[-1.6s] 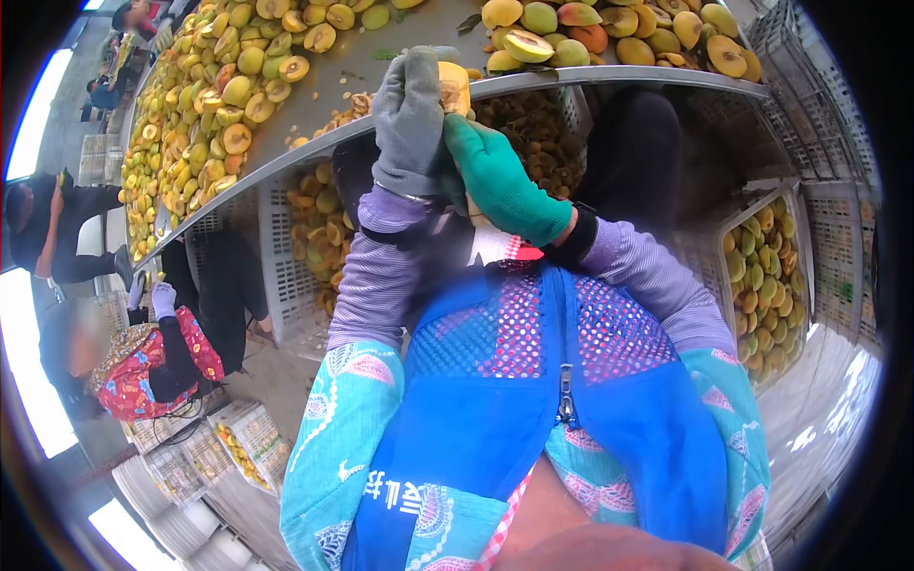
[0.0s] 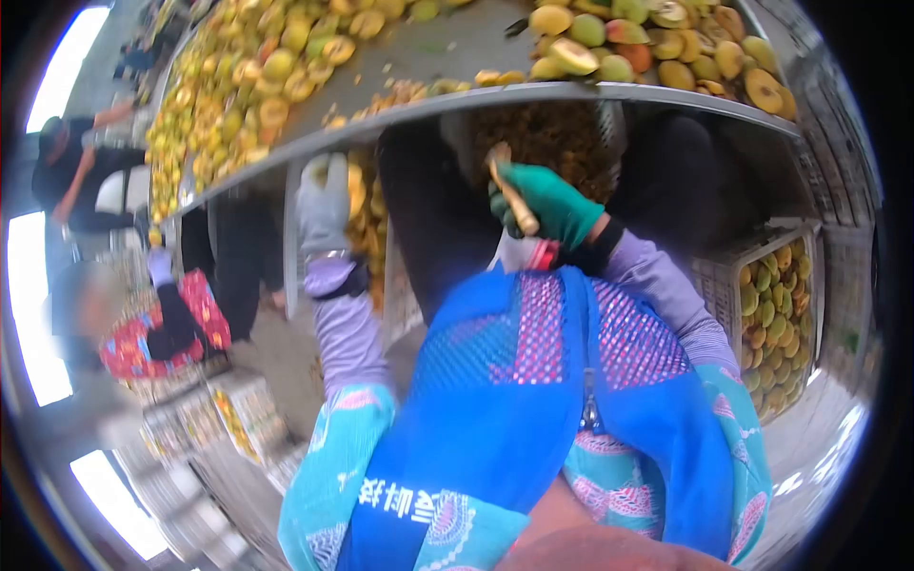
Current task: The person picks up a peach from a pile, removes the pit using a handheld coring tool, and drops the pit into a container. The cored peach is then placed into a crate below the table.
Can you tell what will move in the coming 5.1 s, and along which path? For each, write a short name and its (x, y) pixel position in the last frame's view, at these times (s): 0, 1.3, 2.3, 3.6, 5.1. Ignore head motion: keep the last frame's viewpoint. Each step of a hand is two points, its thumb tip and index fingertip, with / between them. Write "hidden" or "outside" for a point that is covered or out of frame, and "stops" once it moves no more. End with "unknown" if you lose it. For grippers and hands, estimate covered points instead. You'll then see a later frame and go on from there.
wooden-handled coring tool: (511, 194) (524, 104) (520, 114) (527, 186) outside
bunch of peach halves: hidden hidden hidden outside (429, 18)
left hand: (339, 165)/(331, 160) (480, 37)/(510, 44) (492, 43)/(518, 52) (319, 170)/(316, 173) outside
right hand: (498, 153)/(489, 184) (512, 118)/(521, 119) (507, 127)/(504, 138) (514, 141)/(508, 172) outside

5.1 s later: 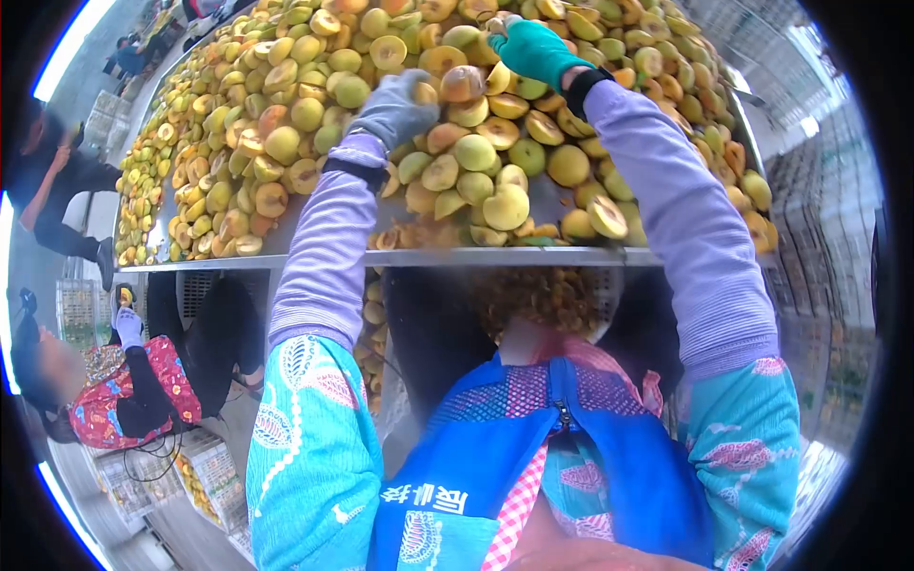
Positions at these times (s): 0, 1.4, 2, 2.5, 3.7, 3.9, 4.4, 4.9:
wooden-handled coring tool: (498, 27) (551, 284) (583, 264) (590, 281) (580, 298) (574, 299) (568, 300) (570, 361)
yellow peach half: hidden (543, 287) (533, 295) (570, 288) (557, 294) (561, 296) (563, 286) (569, 293)
bunch of peach halves: (471, 143) (490, 183) stops
left hand: (433, 103)/(418, 71) (528, 271)/(541, 247) (536, 294)/(541, 258) (564, 282)/(568, 255) (574, 297)/(565, 266) (554, 287)/(555, 259) (552, 279)/(559, 258) (565, 269)/(574, 258)
right hand: (486, 38)/(502, 36) (540, 305)/(555, 298) (564, 287)/(571, 277) (564, 294)/(582, 280) (563, 313)/(568, 305) (564, 314)/(571, 308) (555, 314)/(558, 308) (570, 327)/(552, 357)

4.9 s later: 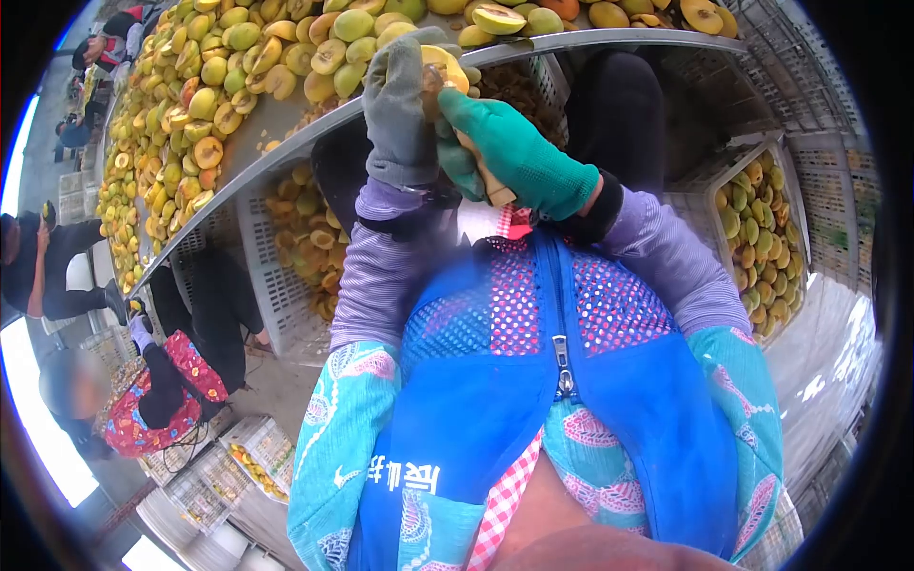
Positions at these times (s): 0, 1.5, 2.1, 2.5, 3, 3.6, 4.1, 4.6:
wooden-handled coring tool: (468, 143) (464, 139) (478, 134) (457, 133) (478, 145) (473, 145) (473, 158) (470, 169)
yellow peach half: (441, 74) (449, 75) (446, 85) (446, 71) (456, 83) (455, 81) (455, 99) (456, 107)
left hand: (414, 48)/(432, 41) (421, 43)/(451, 49) (412, 39)/(447, 46) (422, 32)/(447, 41) (436, 45)/(466, 57) (435, 44)/(463, 55) (448, 53)/(474, 74) (458, 66)/(483, 85)
right hand: (444, 100)/(444, 144) (443, 99)/(445, 133) (452, 90)/(451, 130) (436, 84)/(439, 125) (456, 99)/(460, 141) (448, 99)/(451, 134) (444, 114)/(446, 144) (444, 123)/(440, 156)

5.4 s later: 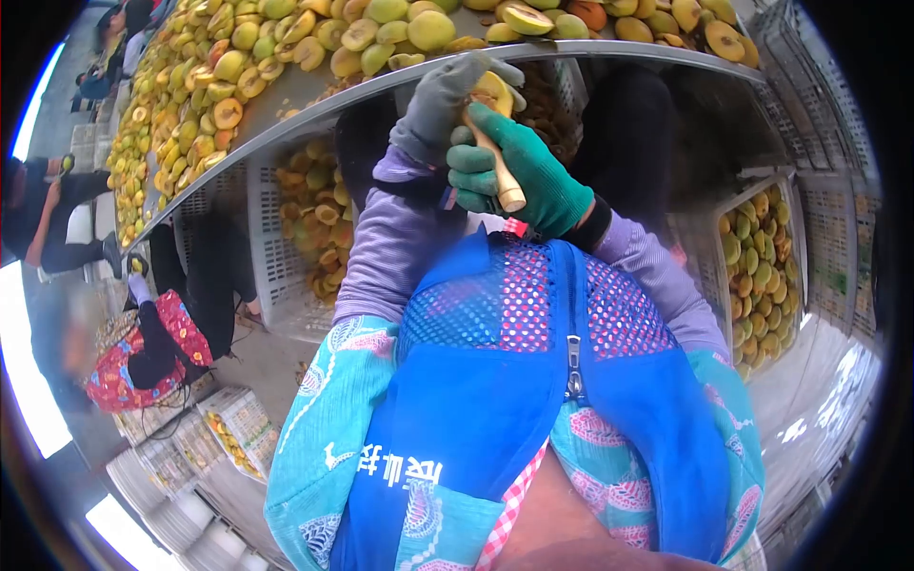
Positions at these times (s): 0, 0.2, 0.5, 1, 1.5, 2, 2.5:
wooden-handled coring tool: (494, 157) (491, 156) (484, 164) (475, 153) (497, 131) (485, 119) (435, 68)
yellow peach half: (490, 97) (489, 92) (484, 101) (432, 103) hidden hidden hidden
left hand: (478, 54)/(514, 74) (468, 50)/(504, 65) (459, 59)/(502, 77) (397, 78)/(436, 77) (302, 230)/(298, 238) (357, 59)/(346, 39) (330, 39)/(382, 26)
right hand: (472, 106)/(463, 138) (469, 103)/(460, 134) (462, 108)/(449, 138) (451, 134)/(459, 163) (466, 101)/(476, 120) (472, 128)/(481, 141) (421, 86)/(438, 76)

